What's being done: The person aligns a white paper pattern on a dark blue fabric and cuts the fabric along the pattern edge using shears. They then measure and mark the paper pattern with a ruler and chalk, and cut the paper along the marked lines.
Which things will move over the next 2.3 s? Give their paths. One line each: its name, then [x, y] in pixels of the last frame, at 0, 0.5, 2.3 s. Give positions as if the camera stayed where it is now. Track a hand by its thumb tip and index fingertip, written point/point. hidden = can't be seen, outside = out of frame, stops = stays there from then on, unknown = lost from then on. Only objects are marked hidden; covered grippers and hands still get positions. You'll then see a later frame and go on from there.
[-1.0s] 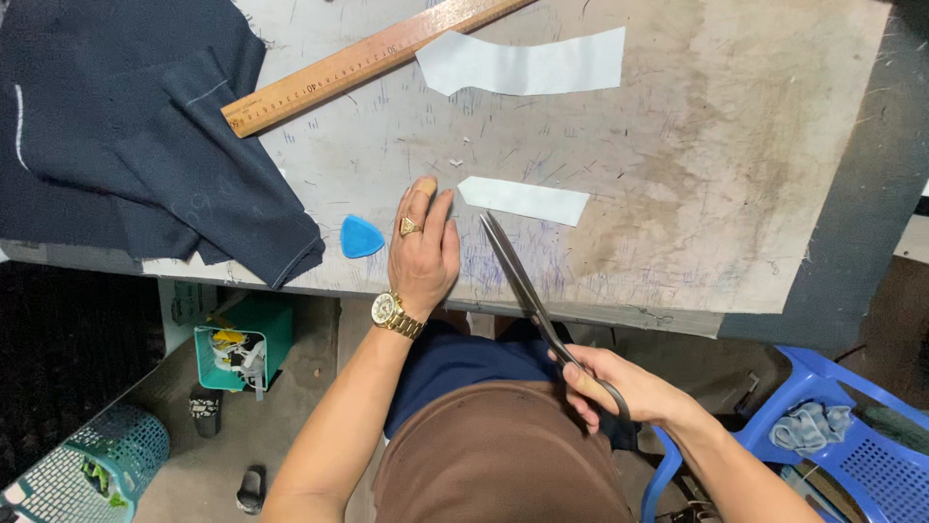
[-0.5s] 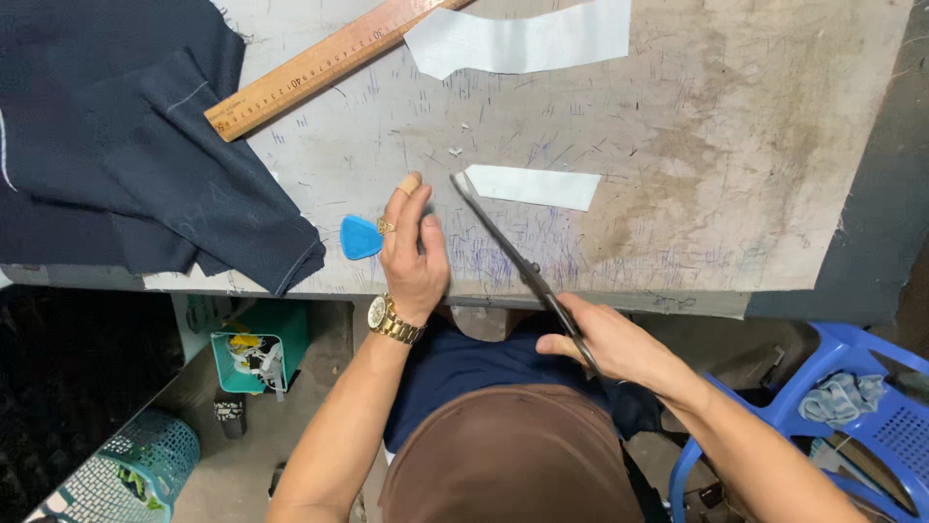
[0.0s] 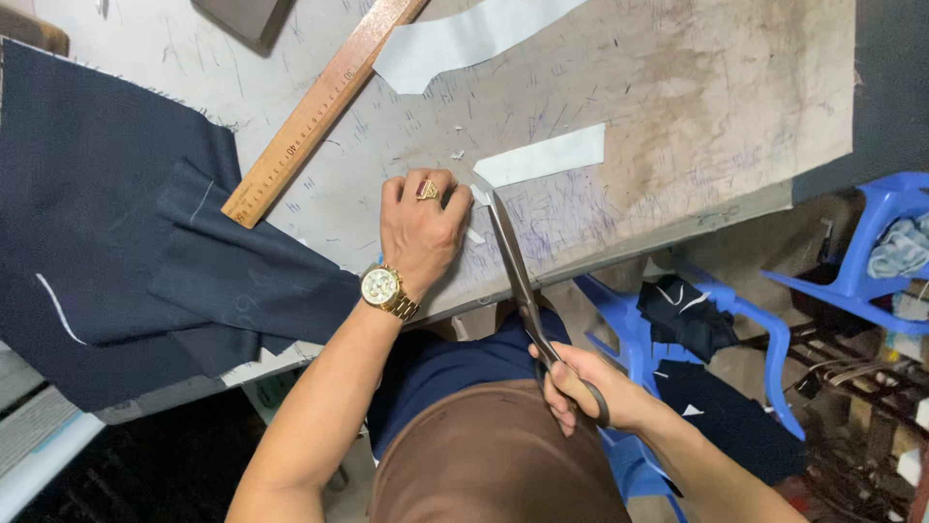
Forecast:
large metal shears: [528, 308] [483, 287] outside
left hand: [454, 193]/[460, 196] [455, 191]/[454, 193] outside
right hand: [548, 369]/[524, 365] [477, 340]/[465, 338] outside

